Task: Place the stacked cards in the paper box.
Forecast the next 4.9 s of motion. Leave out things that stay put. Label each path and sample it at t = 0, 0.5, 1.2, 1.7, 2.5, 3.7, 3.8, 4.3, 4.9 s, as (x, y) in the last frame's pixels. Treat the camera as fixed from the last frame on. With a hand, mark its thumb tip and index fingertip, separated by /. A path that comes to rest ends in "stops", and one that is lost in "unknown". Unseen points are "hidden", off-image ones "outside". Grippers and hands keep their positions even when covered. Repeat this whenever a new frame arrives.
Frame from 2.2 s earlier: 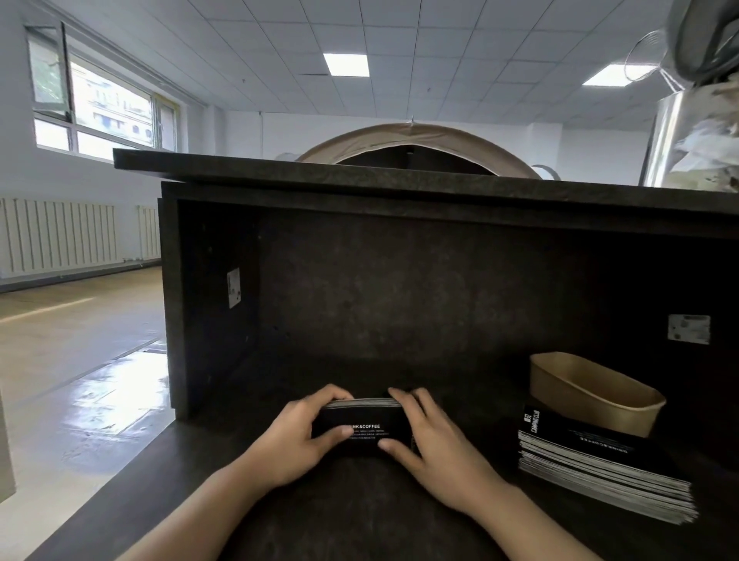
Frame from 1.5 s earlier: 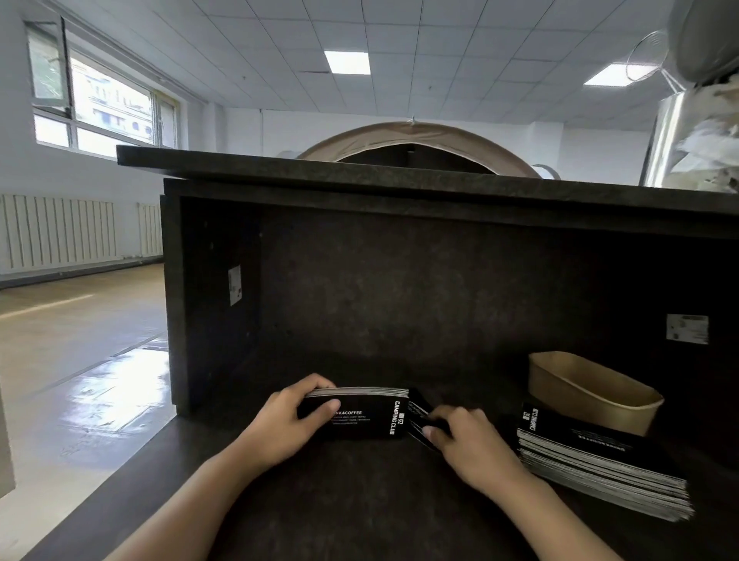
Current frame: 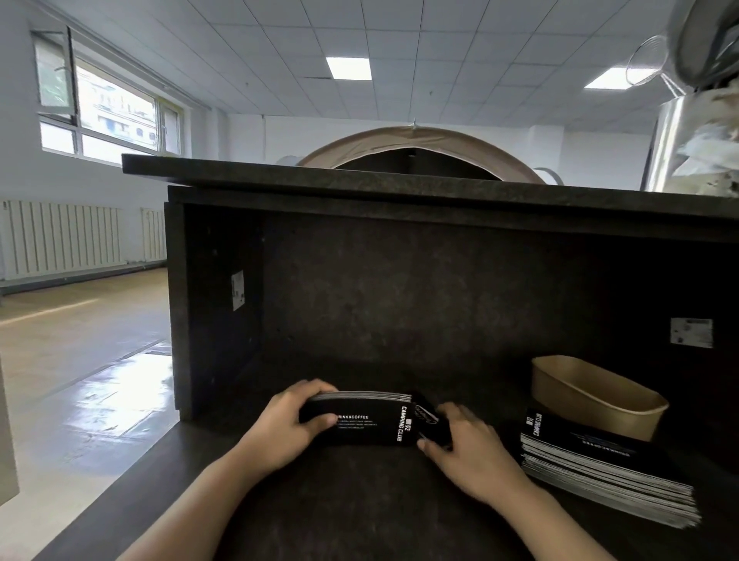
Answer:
thin stack of black cards: (359, 418) (360, 418) (369, 417) (358, 413) (360, 414) (350, 414) (349, 413) (352, 412) (374, 419)
black printed card: hidden hidden hidden (430, 426) (437, 359) hidden hidden hidden hidden
black printed card: hidden hidden hidden hidden (437, 432) (427, 425) (428, 425) (432, 387) hidden
left hand: (334, 416)/(344, 398) (335, 404)/(345, 401) (357, 416)/(359, 409) (337, 415)/(343, 396) (325, 376)/(345, 398) (330, 412)/(344, 390) (327, 410)/(341, 390) (317, 374)/(344, 391) (361, 429)/(366, 404)
right hand: (418, 434)/(430, 405) (454, 416)/(447, 408) (395, 417)/(404, 376) (428, 438)/(431, 409) (468, 389)/(456, 361) (432, 438)/(436, 404) (434, 440)/(434, 411) (470, 416)/(457, 385) (394, 420)/(409, 377)

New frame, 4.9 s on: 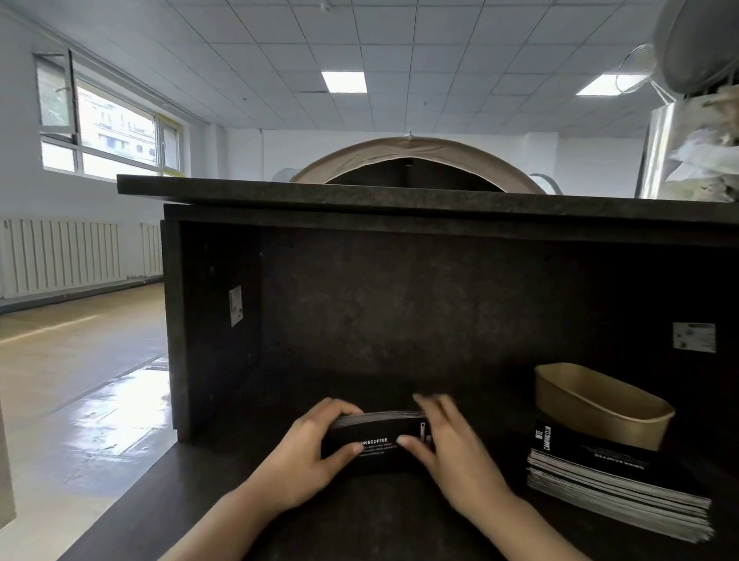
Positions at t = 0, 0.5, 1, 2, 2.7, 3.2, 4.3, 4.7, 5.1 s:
thin stack of black cards: (375, 435) (381, 444) (388, 457) (608, 448) (617, 453) (606, 500) (413, 462) (414, 462) (416, 467)
thick stack of black cards: (618, 479) (618, 479) (618, 479) (618, 479) (624, 492) (613, 466) (416, 424) stops
left hand: (362, 445)/(367, 419) (363, 448)/(372, 424) (360, 449)/(368, 443) (604, 476)/(598, 432) (601, 439)/(597, 433) (589, 509)/(587, 413) (422, 506)/(383, 386) (409, 486)/(389, 382) (421, 486)/(395, 382)
right hand: (396, 435)/(410, 390) (413, 438)/(406, 427) (425, 472)/(433, 453) (623, 488)/(601, 422) (653, 481)/(626, 441) (653, 549)/(600, 459) (414, 479)/(453, 394) (420, 486)/(449, 398) (436, 427)/(449, 402)

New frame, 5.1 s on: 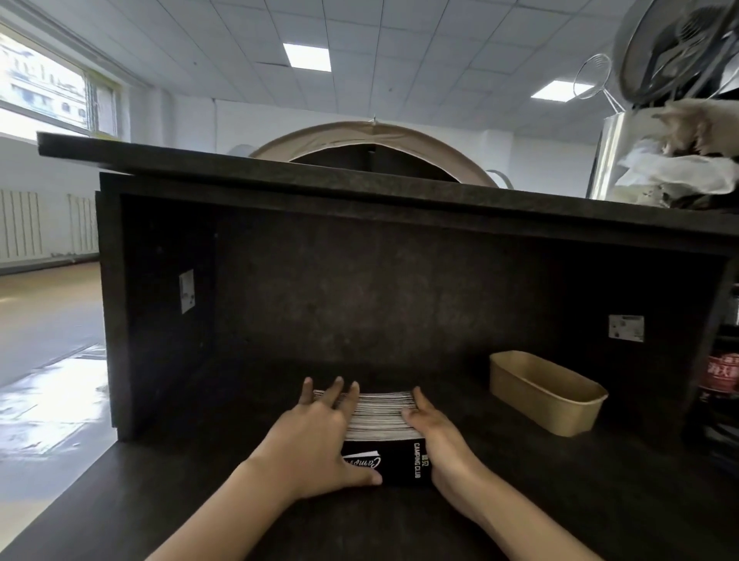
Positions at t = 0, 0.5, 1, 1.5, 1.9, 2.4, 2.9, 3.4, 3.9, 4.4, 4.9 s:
thin stack of black cards: (379, 456) (381, 458) (375, 457) (371, 450) (363, 452) (368, 453) (364, 453) (372, 456) (375, 459) (330, 368) (388, 395)
thick stack of black cards: (376, 416) (381, 417) (378, 419) (372, 418) (365, 417) (371, 419) (365, 419) (371, 422) (374, 424) (320, 345) (385, 364)
brown paper box: (547, 392) (547, 392) (547, 392) (547, 392) (547, 392) (547, 392) (547, 392) (547, 392) (523, 373) (395, 428) (391, 458)
left hand: (384, 475)/(360, 372) (386, 470)/(359, 369) (376, 481)/(357, 378) (355, 473)/(354, 399) (347, 481)/(341, 383) (339, 389)/(346, 371) (350, 468)/(335, 372) (357, 470)/(340, 413) (361, 470)/(342, 413) (320, 404)/(298, 356) (377, 416)/(351, 358)
right hand: (399, 415)/(411, 390) (402, 378)/(378, 400) (381, 462)/(393, 371) (381, 473)/(384, 414) (381, 472)/(385, 406) (381, 471)/(385, 406) (382, 473)/(385, 407) (447, 376)/(450, 366) (516, 401)/(512, 373) (401, 438)/(403, 405) (417, 394)/(427, 331)

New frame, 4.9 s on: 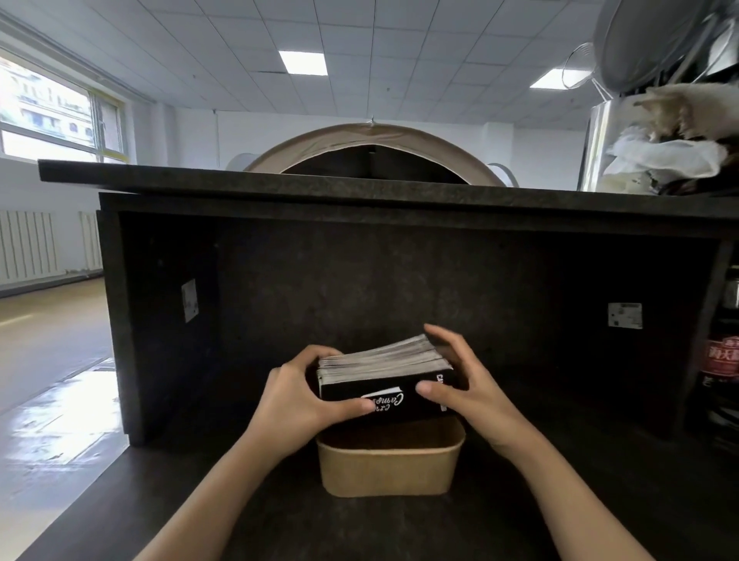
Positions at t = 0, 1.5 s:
thin stack of black cards: (383, 392) (385, 429)
thick stack of black cards: (379, 362) (384, 407)
left hand: (372, 412)/(347, 357) (343, 392)/(350, 371)
right hand: (410, 390)/(420, 328) (416, 395)/(416, 372)

